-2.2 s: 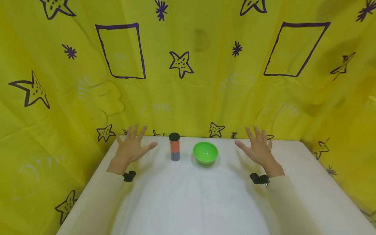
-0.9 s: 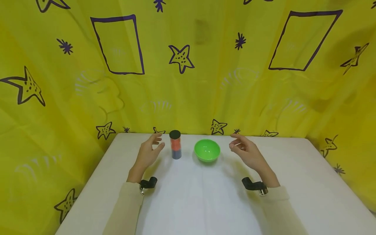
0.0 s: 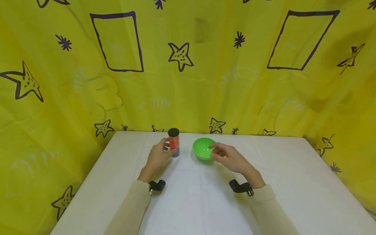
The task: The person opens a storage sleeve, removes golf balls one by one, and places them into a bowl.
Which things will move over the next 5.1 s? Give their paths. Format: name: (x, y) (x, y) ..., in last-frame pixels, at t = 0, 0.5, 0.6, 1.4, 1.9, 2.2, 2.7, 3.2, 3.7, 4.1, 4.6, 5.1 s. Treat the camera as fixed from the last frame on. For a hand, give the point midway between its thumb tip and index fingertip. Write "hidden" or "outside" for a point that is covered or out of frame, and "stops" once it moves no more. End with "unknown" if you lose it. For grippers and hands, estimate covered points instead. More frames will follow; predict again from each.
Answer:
clear plastic storage sleeve: (175, 144) (175, 144) (175, 144) (180, 147) (182, 147) (185, 146) (191, 147) (195, 149) (196, 148) (197, 149) (195, 149) (194, 150)
black round cap: (173, 132) (174, 132) (174, 133) (187, 140) (189, 142) (194, 141) (202, 144) (206, 145) (210, 144) (212, 142) (211, 143) (210, 146)
orange golf ball: (174, 138) (174, 138) (174, 139) (183, 145) (185, 145) (189, 144) (196, 145) (199, 147) (202, 146) (204, 145) (203, 146) (201, 148)
orange golf ball: (175, 145) (175, 145) (175, 145) (179, 148) (181, 148) (184, 147) (190, 148) (192, 150) stops
blue golf ball: (176, 153) (176, 154) (176, 153) (174, 151) (176, 151) (178, 151) (184, 152) (186, 153) (187, 153) (187, 152) (186, 152) (184, 153)
left hand: (176, 145) (177, 145) (178, 145) (184, 147) (186, 147) (189, 146) (195, 148) (197, 150) (199, 151) (200, 151) (199, 152) (196, 153)
right hand: (212, 153) (203, 162) (202, 162) (201, 158) (203, 153) (205, 149) (206, 146) (206, 146) (210, 144) (212, 142) (212, 143) (209, 145)

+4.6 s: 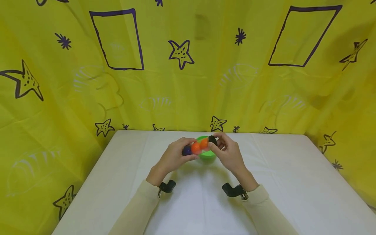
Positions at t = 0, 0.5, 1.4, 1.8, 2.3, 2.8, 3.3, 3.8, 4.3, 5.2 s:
clear plastic storage sleeve: (197, 148) (195, 149) (195, 150) (193, 149) (191, 146) (189, 142) (187, 141) stops
black round cap: (213, 142) (211, 144) (210, 145) (211, 142) (212, 141) (207, 150) (199, 163) (195, 170) (195, 172) (193, 174)
orange golf ball: (204, 144) (203, 146) (203, 149) (202, 147) (199, 143) (196, 139) (194, 137) (193, 137) stops
orange golf ball: (196, 148) (194, 149) (193, 151) (192, 149) (189, 146) (187, 144) (185, 142) stops
blue golf ball: (187, 151) (185, 151) (184, 152) (183, 151) (181, 148) (179, 146) (177, 145) stops
left hand: (200, 151) (198, 152) (197, 153) (197, 153) (194, 150) (191, 146) (190, 144) stops
right hand: (213, 141) (211, 144) (210, 146) (212, 143) (214, 142) (209, 152) (202, 165) (197, 172) (198, 173) (199, 168)

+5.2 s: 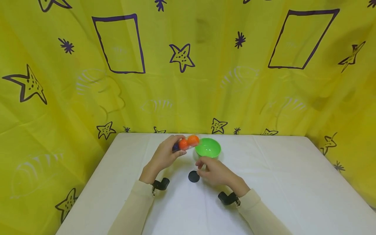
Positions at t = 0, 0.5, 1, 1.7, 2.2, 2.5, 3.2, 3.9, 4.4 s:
orange golf ball: (193, 141) (192, 140) (195, 139) (198, 137) (197, 140) (198, 140) (198, 141) (199, 141) (204, 141)
right hand: (200, 170) (206, 163) (215, 151) (218, 138) (214, 141) (213, 141) (209, 144) stops

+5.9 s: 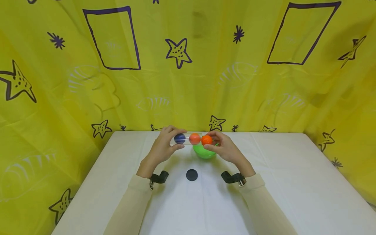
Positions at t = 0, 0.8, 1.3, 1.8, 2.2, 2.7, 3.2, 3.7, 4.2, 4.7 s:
orange golf ball: (207, 140) (209, 140) (210, 140) (210, 142) (209, 145) (208, 147) (208, 151) stops

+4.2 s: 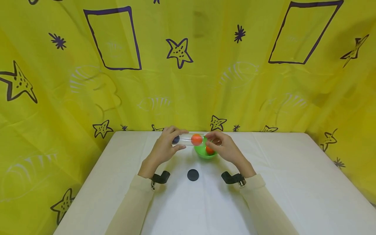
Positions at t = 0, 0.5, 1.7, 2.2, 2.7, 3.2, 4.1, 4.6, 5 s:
orange golf ball: (197, 140) (198, 139) (204, 140) (205, 140) (207, 140) (207, 139) (209, 139) (207, 143) (204, 146)
blue golf ball: (176, 140) (177, 139) (192, 140) stops

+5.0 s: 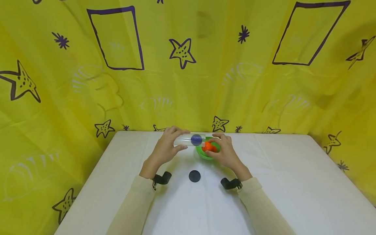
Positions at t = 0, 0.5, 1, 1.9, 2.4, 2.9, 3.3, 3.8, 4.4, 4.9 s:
blue golf ball: (196, 140) (197, 140) (196, 139) (196, 140) (196, 140) (203, 141) (206, 140) (208, 139) (210, 138) (214, 136)
right hand: (209, 148) (208, 149) (208, 148) (212, 142) (207, 142) (207, 142) (208, 141) (209, 140) (212, 139) (217, 138)

